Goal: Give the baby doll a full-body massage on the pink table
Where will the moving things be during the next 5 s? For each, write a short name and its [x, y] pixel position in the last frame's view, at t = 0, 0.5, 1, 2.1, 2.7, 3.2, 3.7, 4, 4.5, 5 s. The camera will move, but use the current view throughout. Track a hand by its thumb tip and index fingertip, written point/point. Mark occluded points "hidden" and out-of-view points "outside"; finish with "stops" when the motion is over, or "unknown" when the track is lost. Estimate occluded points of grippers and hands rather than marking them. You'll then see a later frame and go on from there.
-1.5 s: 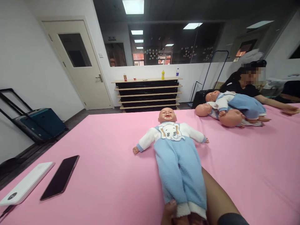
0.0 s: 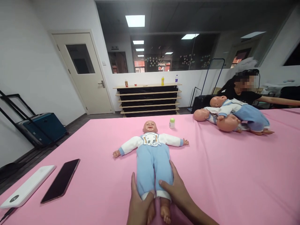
left hand: [151, 188]/[137, 173] [148, 197]/[142, 176] [145, 138]/[143, 133] [147, 122]/[148, 122] stops
right hand: [163, 180]/[169, 160] [168, 185]/[172, 163] [164, 146]/[167, 137] [152, 124]/[153, 120] stops

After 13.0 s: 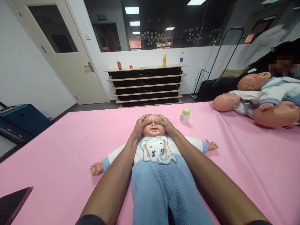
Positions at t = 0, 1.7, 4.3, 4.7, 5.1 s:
right hand: [155, 120]/[154, 116] [156, 118]/[154, 116] [159, 116]/[155, 116] [161, 116]/[158, 114] [151, 136]/[158, 113]

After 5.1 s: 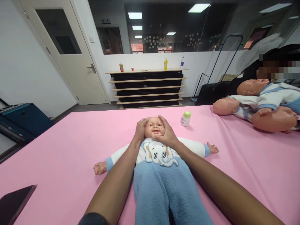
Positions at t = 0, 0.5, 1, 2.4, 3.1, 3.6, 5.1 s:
left hand: [148, 120]/[150, 122] [151, 123]/[151, 118] [157, 136]/[150, 118] [150, 128]/[149, 118] [151, 129]/[149, 118] [155, 132]/[150, 117] [156, 133]/[149, 118]
right hand: [153, 137]/[159, 116] [154, 136]/[162, 116] [155, 135]/[161, 115] [163, 132]/[160, 116] [163, 130]/[161, 115] [159, 132]/[161, 115] [159, 133]/[161, 115]

